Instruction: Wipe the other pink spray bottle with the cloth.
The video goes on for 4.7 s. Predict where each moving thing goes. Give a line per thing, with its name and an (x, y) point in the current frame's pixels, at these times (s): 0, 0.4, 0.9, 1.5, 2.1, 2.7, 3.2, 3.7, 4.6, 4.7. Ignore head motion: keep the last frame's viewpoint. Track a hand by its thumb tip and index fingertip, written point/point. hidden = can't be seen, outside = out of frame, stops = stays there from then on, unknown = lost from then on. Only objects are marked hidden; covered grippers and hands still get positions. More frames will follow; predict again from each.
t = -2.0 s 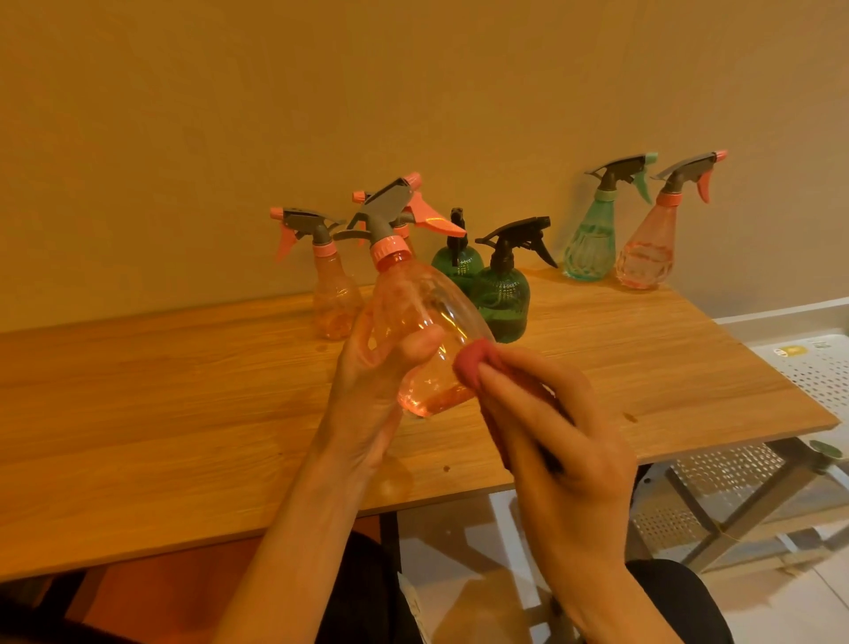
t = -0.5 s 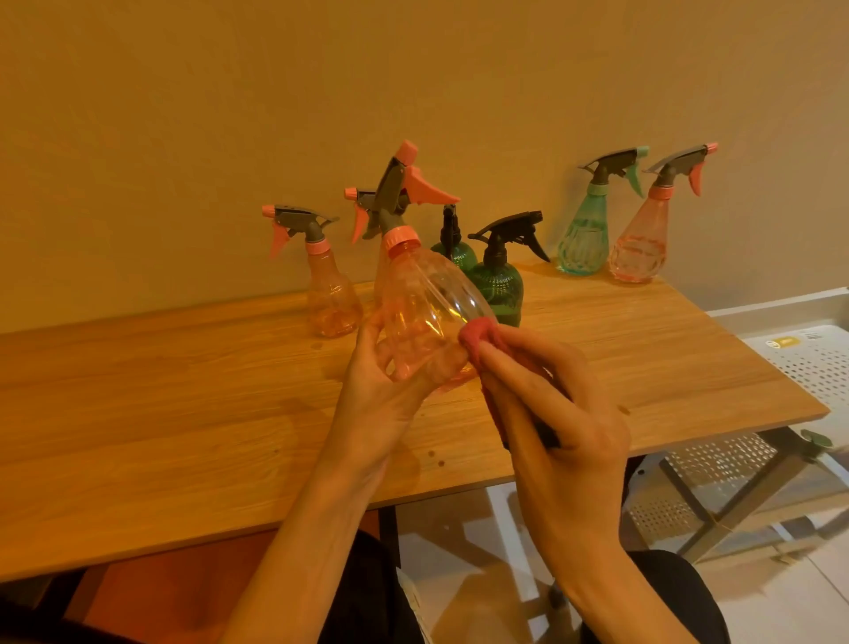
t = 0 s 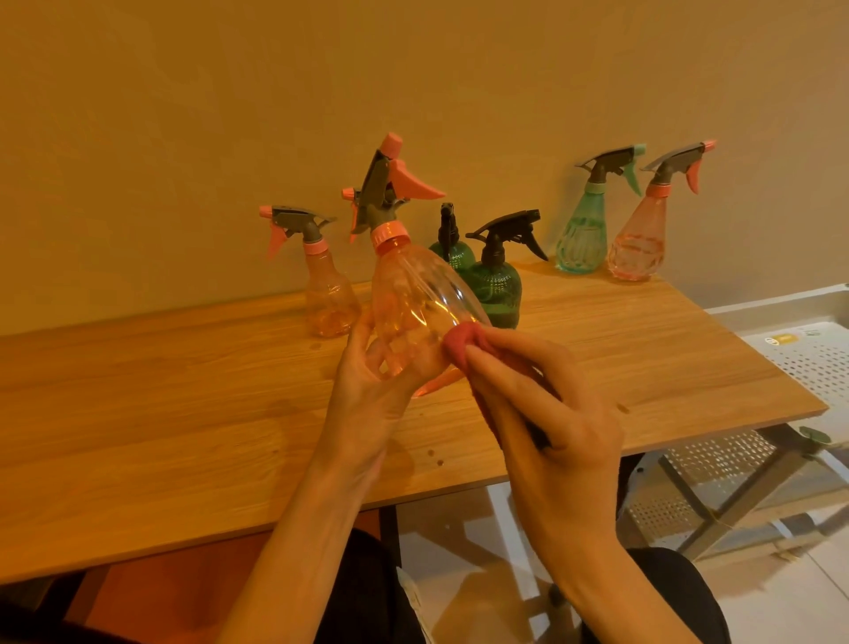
round pink spray bottle: (422, 299) (425, 297) (432, 291) (421, 295) (417, 295) (431, 281) (417, 278) stops
pink cloth with black trim: (467, 348) (466, 340) (508, 359) (503, 390) (498, 394) (504, 391) (492, 376) (486, 369) (495, 371) (506, 375)
left hand: (459, 361)/(399, 289) (462, 360)/(409, 289) (456, 356)/(424, 299) (455, 354)/(406, 286) (452, 347)/(398, 286) (440, 331)/(417, 293) (475, 339)/(417, 267) (462, 315)/(418, 267) (451, 324)/(425, 264) (442, 313)/(426, 262)
right hand: (480, 380)/(478, 332) (482, 368)/(487, 329) (505, 364)/(518, 315) (506, 367)/(509, 327) (494, 367)/(495, 329) (513, 361)/(510, 321) (494, 355)/(494, 314) (492, 351)/(489, 308) (502, 344)/(501, 306) (515, 342)/(512, 304)

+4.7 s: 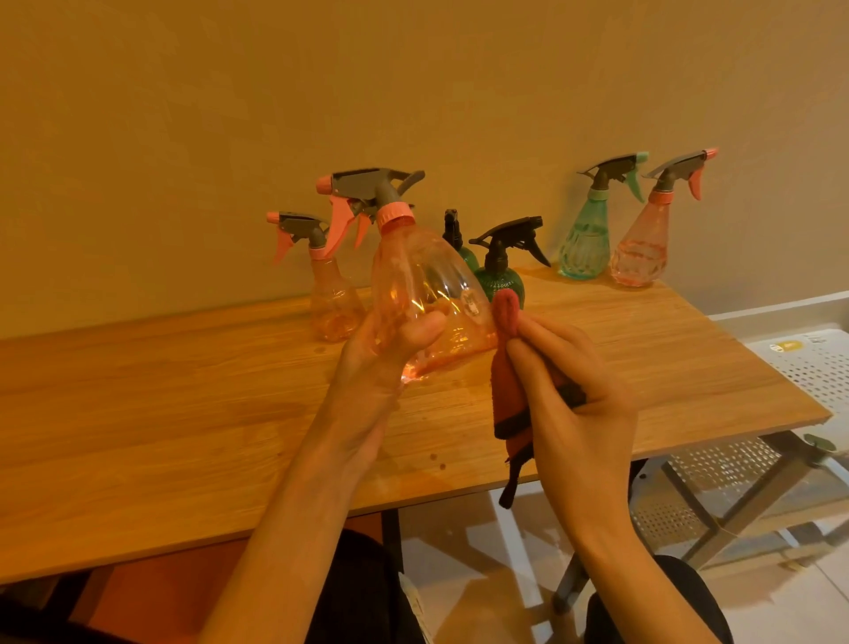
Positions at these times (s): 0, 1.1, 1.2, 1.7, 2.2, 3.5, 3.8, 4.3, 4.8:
round pink spray bottle: (424, 285) (435, 256) (438, 264) (438, 278) (430, 279) (439, 281) stops
pink cloth with black trim: (508, 380) (437, 281) (427, 302) (438, 337) (439, 349) (503, 329) (458, 353) (485, 343) (508, 315)
left hand: (445, 318)/(430, 268) (411, 256)/(468, 259) (409, 258)/(464, 265) (409, 267)/(455, 270) (404, 262)/(439, 258) (417, 274)/(437, 262) (425, 278)/(447, 268) (427, 276)/(418, 263) (437, 277)/(423, 253)
right hand: (517, 347)/(513, 309) (449, 325)/(446, 281) (445, 332)/(435, 294) (454, 358)/(454, 322) (458, 360)/(458, 326) (497, 355)/(499, 313) (459, 376)/(452, 336) (474, 359)/(481, 322) (504, 332)/(518, 292)

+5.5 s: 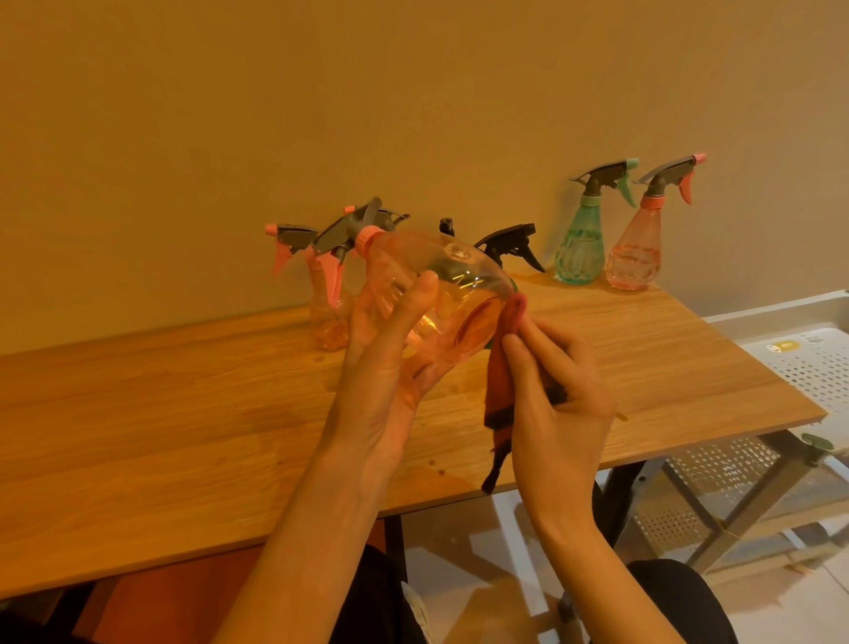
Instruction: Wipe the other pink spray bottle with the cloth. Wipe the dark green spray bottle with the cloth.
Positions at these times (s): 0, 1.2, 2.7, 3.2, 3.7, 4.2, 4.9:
round pink spray bottle: (427, 276) (632, 256) (668, 267) stops
dark green spray bottle: (499, 259) (499, 259) (499, 259) (499, 259) (489, 297) stops
pink cloth with black trim: (501, 378) (728, 337) (723, 329) (638, 321) (565, 329) (542, 327) (541, 327)
left hand: (441, 288)/(406, 255) (677, 302)/(613, 239) (671, 301)/(624, 253) (574, 312)/(557, 272) (495, 327)/(453, 282) (505, 328)/(468, 280) (510, 335)/(475, 289)
right hand: (512, 341)/(516, 306) (714, 286)/(712, 265) (704, 295)/(701, 287) (615, 293)/(626, 277) (548, 300)/(549, 284) (533, 295)/(529, 289) (531, 300)/(525, 294)

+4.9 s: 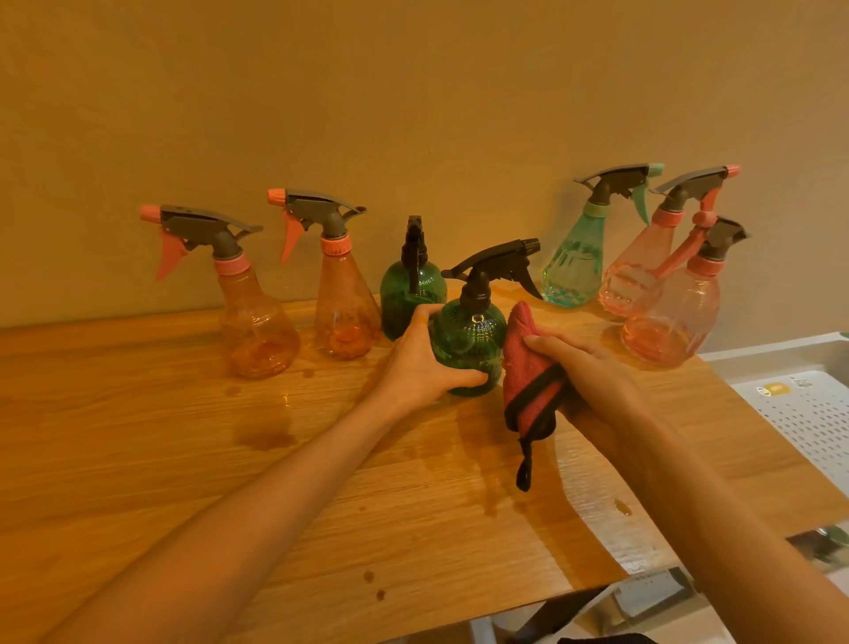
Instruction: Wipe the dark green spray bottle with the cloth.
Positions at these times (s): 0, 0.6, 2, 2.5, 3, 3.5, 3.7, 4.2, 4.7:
dark green spray bottle: (470, 332) (445, 334) (380, 383) (358, 371) (367, 376) (374, 374) (380, 370) (386, 362) (386, 347)
pink cloth with black trim: (529, 376) (532, 386) (479, 402) (388, 405) (363, 434) (402, 412) (415, 375) (410, 395) (392, 424)
left hand: (487, 377)/(447, 310) (475, 377)/(423, 309) (375, 479)/(362, 358) (359, 464)/(345, 356) (365, 466)/(357, 365) (364, 473)/(360, 363) (375, 462)/(370, 358) (385, 417)/(374, 356) (376, 388)/(378, 350)
right hand: (520, 340)/(511, 327) (519, 342)/(510, 333) (454, 387)/(432, 315) (412, 453)/(387, 384) (396, 480)/(368, 408) (419, 452)/(406, 369) (424, 412)/(420, 328) (431, 454)/(425, 371) (416, 480)/(409, 395)

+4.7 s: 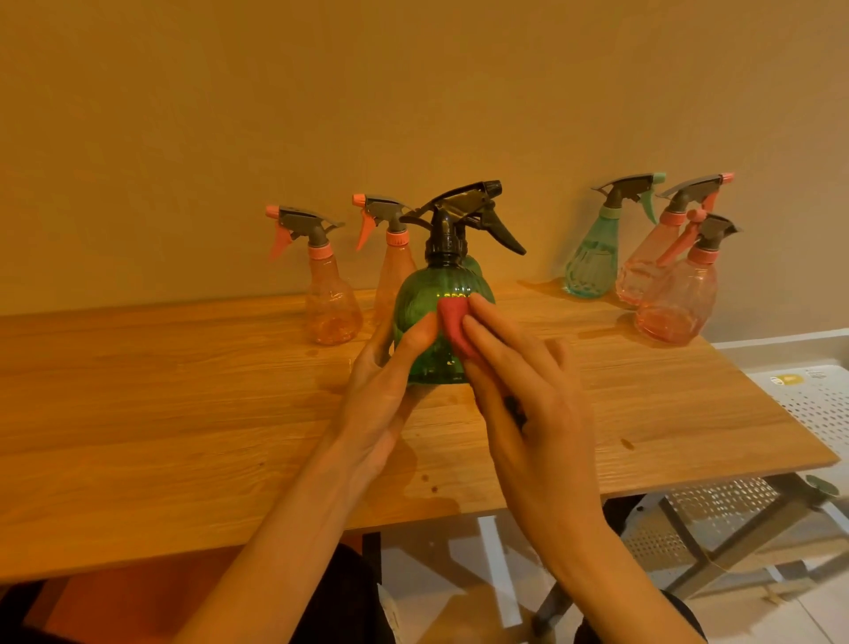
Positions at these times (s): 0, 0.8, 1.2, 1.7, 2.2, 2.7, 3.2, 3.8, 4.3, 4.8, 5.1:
dark green spray bottle: (442, 303) (439, 306) (443, 309) (445, 310) (453, 332) (445, 332) (447, 322) (440, 304) (437, 306) (448, 319) (457, 334)
pink cloth with black trim: (456, 328) (474, 314) (476, 333) (466, 332) (492, 327) (487, 340) (477, 327) (470, 381) (469, 383) (502, 403) (498, 340)
left hand: (442, 315)/(438, 302) (427, 325)/(441, 308) (433, 321)/(440, 309) (450, 325)/(445, 321) (458, 377)/(448, 333) (452, 375)/(440, 332) (455, 359)/(444, 326) (446, 336)/(436, 308) (443, 337)/(439, 309) (465, 354)/(445, 327) (467, 369)/(440, 318)
right hand: (472, 361)/(467, 311) (488, 351)/(480, 298) (489, 369)/(480, 318) (477, 372)/(473, 320) (497, 311)/(476, 268) (490, 322)/(473, 275) (481, 360)/(483, 307) (480, 429)/(477, 372) (482, 430)/(476, 377) (503, 398)/(499, 347) (502, 316)/(483, 274)

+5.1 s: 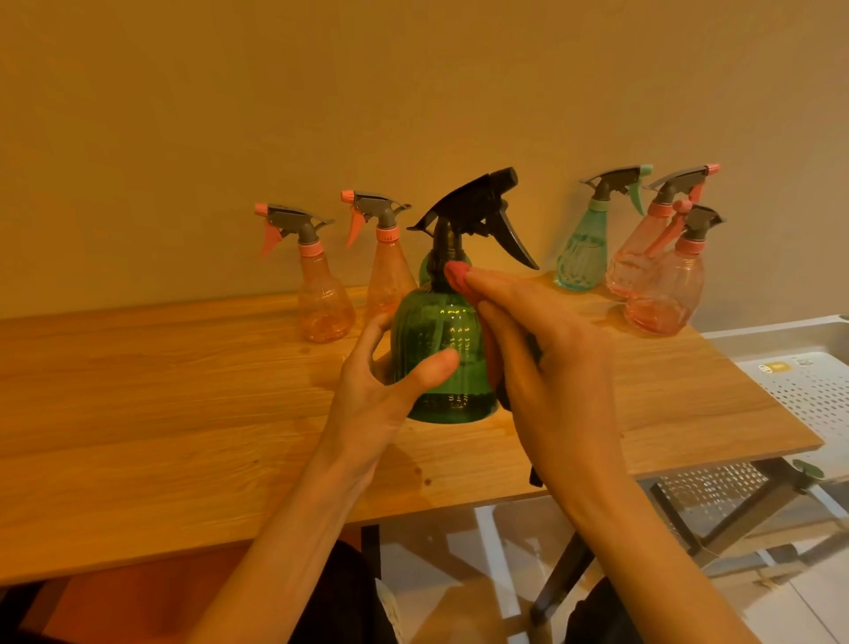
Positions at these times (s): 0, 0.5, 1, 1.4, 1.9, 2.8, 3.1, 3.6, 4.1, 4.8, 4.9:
dark green spray bottle: (444, 327) (436, 327) (429, 318) (425, 309) (425, 307) (440, 299) (434, 303) (432, 303) (434, 297) (433, 315) (430, 319)
pink cloth with black trim: (484, 332) (472, 336) (467, 338) (457, 386) (460, 380) (467, 362) (477, 343) (467, 352) (467, 357) (485, 349) (481, 367)
left hand: (454, 361)/(428, 312) (445, 363)/(421, 312) (439, 352)/(414, 304) (431, 342)/(409, 303) (445, 339)/(417, 302) (430, 325)/(432, 310) (437, 329)/(436, 312) (434, 324)/(436, 314) (426, 325)/(437, 312) (438, 356)/(433, 324) (436, 360)/(433, 326)
right hand: (488, 308)/(468, 267) (477, 333)/(462, 286) (475, 356)/(465, 306) (465, 433)/(455, 379) (471, 423)/(461, 371) (476, 394)/(475, 344) (480, 343)/(473, 292) (471, 380)/(467, 328) (475, 392)/(471, 342) (487, 324)/(461, 288) (482, 347)/(458, 308)

